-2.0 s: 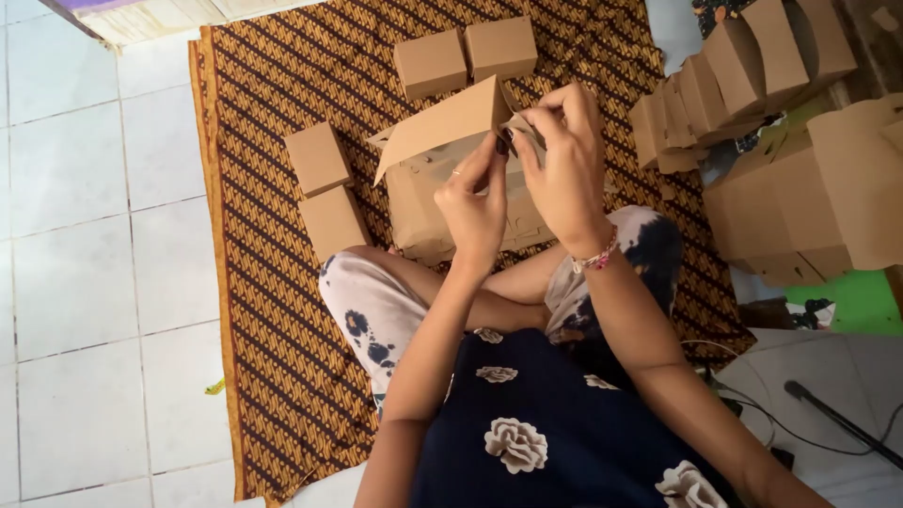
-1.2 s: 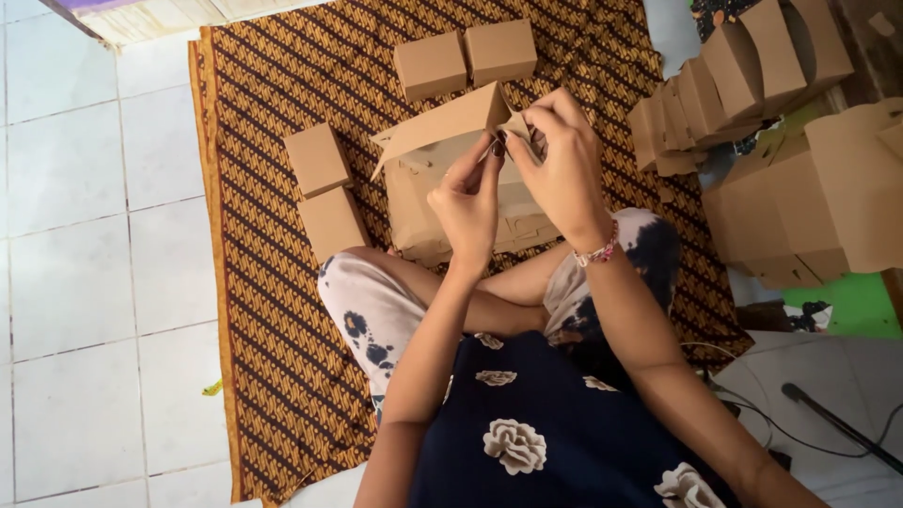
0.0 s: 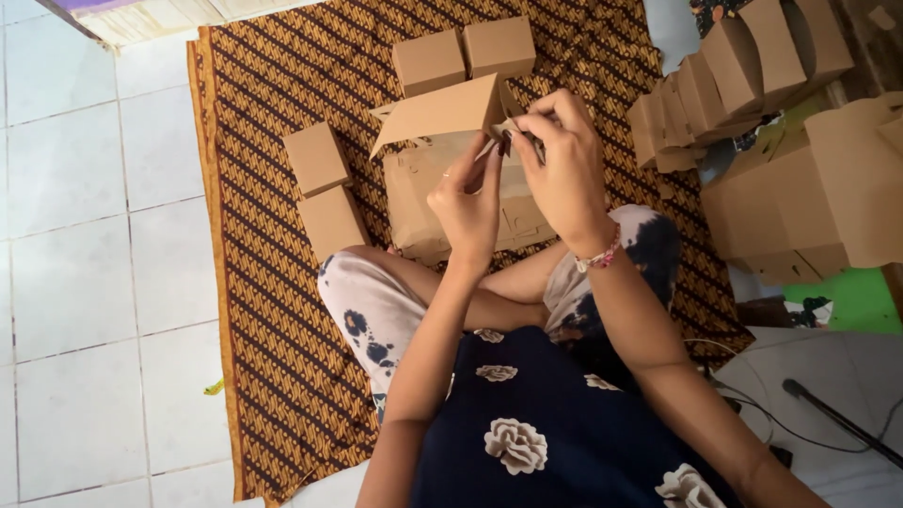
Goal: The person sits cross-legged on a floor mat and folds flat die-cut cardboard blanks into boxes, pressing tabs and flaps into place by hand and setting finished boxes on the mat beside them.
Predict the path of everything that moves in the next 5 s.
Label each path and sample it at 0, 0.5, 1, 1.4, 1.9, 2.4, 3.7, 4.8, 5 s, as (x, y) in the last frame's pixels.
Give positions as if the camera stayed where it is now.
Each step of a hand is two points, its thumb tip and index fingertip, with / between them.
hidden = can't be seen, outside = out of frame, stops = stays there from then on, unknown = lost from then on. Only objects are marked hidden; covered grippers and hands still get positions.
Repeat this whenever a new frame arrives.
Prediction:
brown die-cut cardboard box blank: (451, 113) (453, 111) (452, 111) (453, 113) (452, 111) (449, 115) (477, 128) (468, 133) (459, 131)
left hand: (498, 160)/(482, 132) (490, 154)/(476, 129) (478, 153)/(473, 125) (479, 152)/(476, 131) (477, 147)/(475, 129) (479, 155)/(477, 134) (447, 162)/(484, 142) (462, 173)/(459, 150) (510, 188)/(500, 163)
right hand: (513, 135)/(515, 124) (518, 133)/(519, 128) (520, 135)/(519, 132) (520, 138)/(520, 133) (516, 135)/(515, 130) (516, 141)/(515, 135) (571, 107)/(571, 110) (609, 113)/(607, 83) (592, 117)/(595, 80)

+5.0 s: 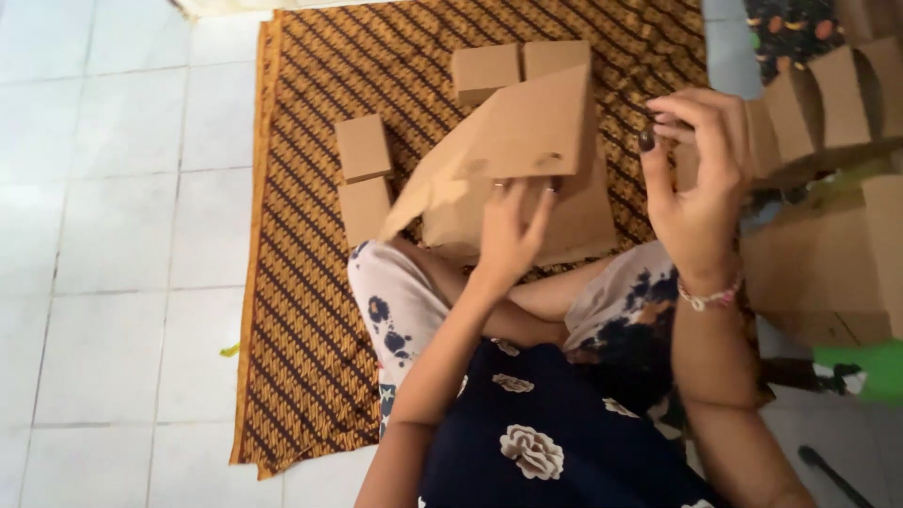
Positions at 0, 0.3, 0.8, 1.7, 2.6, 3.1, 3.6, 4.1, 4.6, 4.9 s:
brown die-cut cardboard box blank: (505, 138) (539, 131) (522, 137) (509, 173) (498, 175) (498, 174) (494, 177) (493, 182) (495, 184) (489, 189)
left hand: (549, 199)/(541, 174) (568, 203)/(560, 185) (556, 199)/(549, 185) (559, 174)/(563, 186) (547, 173)/(557, 165) (543, 177)/(557, 169) (530, 179)/(547, 168) (536, 189)/(553, 179) (518, 172)/(527, 168) (530, 174)/(542, 172)
right hand: (646, 138)/(655, 102) (563, 170)/(570, 158) (570, 168)/(560, 168) (575, 142)/(580, 141) (574, 160)/(579, 156) (572, 160)/(576, 156) (572, 164)/(572, 157) (576, 160)/(573, 156) (587, 165)/(592, 168) (572, 177)/(564, 164)

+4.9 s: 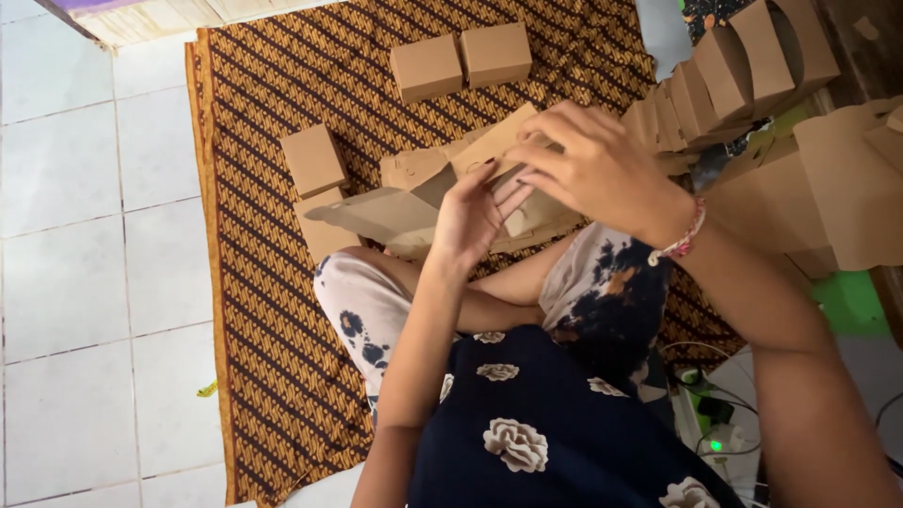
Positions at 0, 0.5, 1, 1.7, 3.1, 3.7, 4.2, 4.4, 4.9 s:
brown die-cut cardboard box blank: (449, 186) (446, 193) (524, 157) (508, 159) (468, 181) (462, 178) (456, 168) (459, 168) (465, 159)
left hand: (489, 167)/(501, 163) (513, 175)/(532, 170) (443, 161)/(509, 170) (464, 166)/(476, 162) (455, 204)/(452, 180) (485, 175)/(484, 147) (488, 163)/(497, 150) (487, 165)/(496, 147) (487, 157)/(494, 147)
right hand: (529, 167)/(520, 154) (512, 171)/(507, 166) (539, 133)/(541, 134) (543, 128)/(544, 128) (521, 132)/(527, 126) (512, 136)/(518, 129) (512, 140)/(516, 135) (514, 139)/(518, 135) (501, 143)/(508, 148)

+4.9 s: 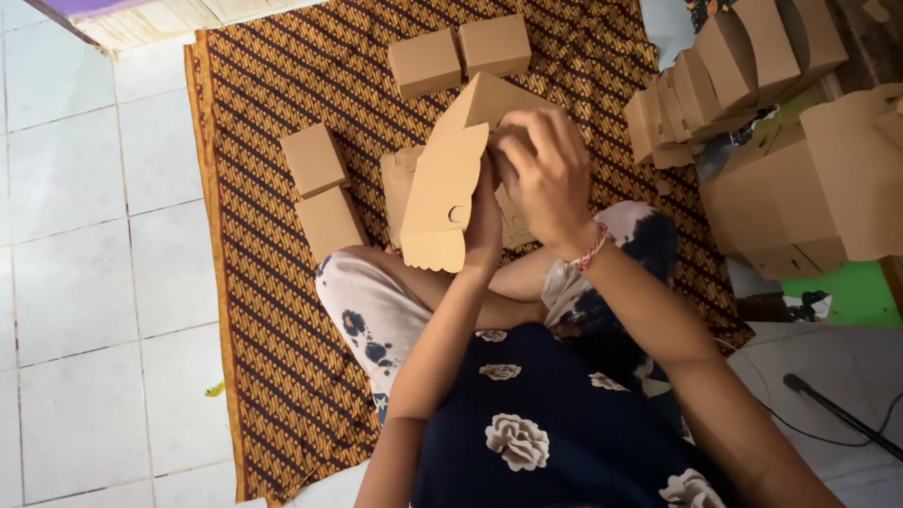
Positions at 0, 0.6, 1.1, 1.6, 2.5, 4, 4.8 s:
brown die-cut cardboard box blank: (460, 158) (445, 128) (463, 117) (443, 120) (472, 119) (469, 118) (474, 125)
left hand: (483, 155)/(489, 145) (402, 143)/(407, 129) (383, 151)/(386, 147) (389, 161)/(393, 158) (446, 153)/(457, 142) (439, 137)/(456, 143) (487, 146)/(478, 139)
right hand: (496, 141)/(502, 146) (578, 94)/(568, 78) (546, 111)/(571, 39) (542, 100)/(539, 83) (542, 106)/(538, 89) (507, 133)/(509, 122) (508, 106)/(512, 109)

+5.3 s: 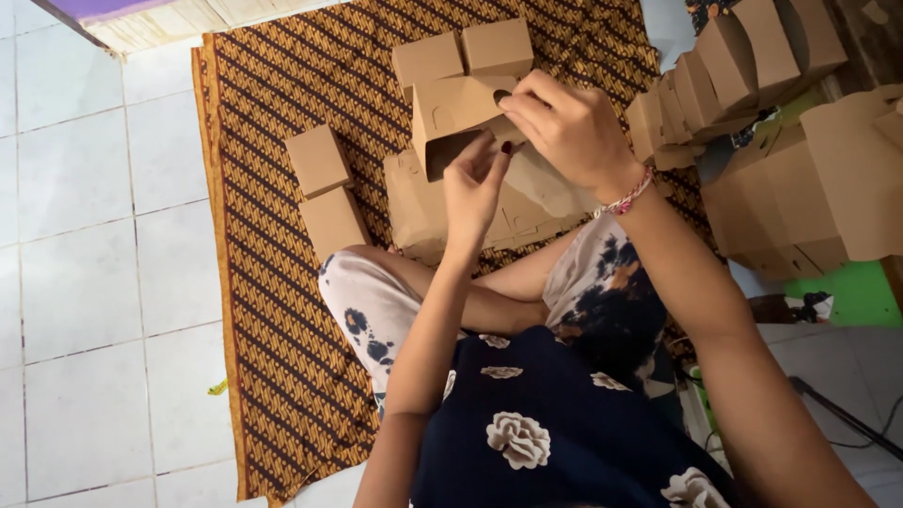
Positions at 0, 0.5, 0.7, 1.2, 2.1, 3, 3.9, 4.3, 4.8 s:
brown die-cut cardboard box blank: (477, 124) (481, 128) (480, 128) (478, 125) (473, 119) (470, 118) (424, 122) (424, 125) (486, 179)
left hand: (505, 160)/(489, 136) (484, 147)/(483, 129) (483, 147)/(484, 128) (484, 146)/(486, 129) (479, 145)/(483, 133) (469, 139)/(479, 142) (433, 134)/(435, 127) (432, 133)/(431, 127) (463, 178)/(462, 171)
right hand: (506, 100)/(510, 101) (510, 115)/(516, 117) (508, 117)/(514, 119) (507, 117)/(512, 116) (509, 116)/(510, 117) (510, 122)/(511, 120) (521, 162)/(529, 141) (525, 145)/(539, 149) (513, 149)/(538, 151)

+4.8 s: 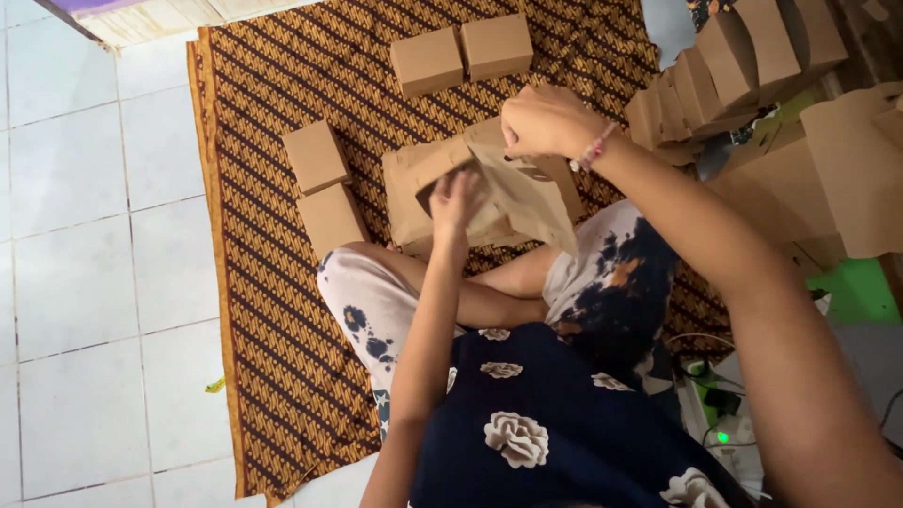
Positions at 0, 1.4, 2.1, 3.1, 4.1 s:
brown die-cut cardboard box blank: (487, 176) (456, 183) (454, 184) stops
left hand: (464, 175)/(463, 167) (503, 159)/(508, 141) (500, 157)/(506, 141) (491, 157)/(496, 145) (481, 157)/(489, 143)
right hand: (515, 146)/(540, 149) (522, 117)/(519, 121) (524, 115)/(515, 117) (506, 114)/(508, 122) (505, 110)/(504, 123)

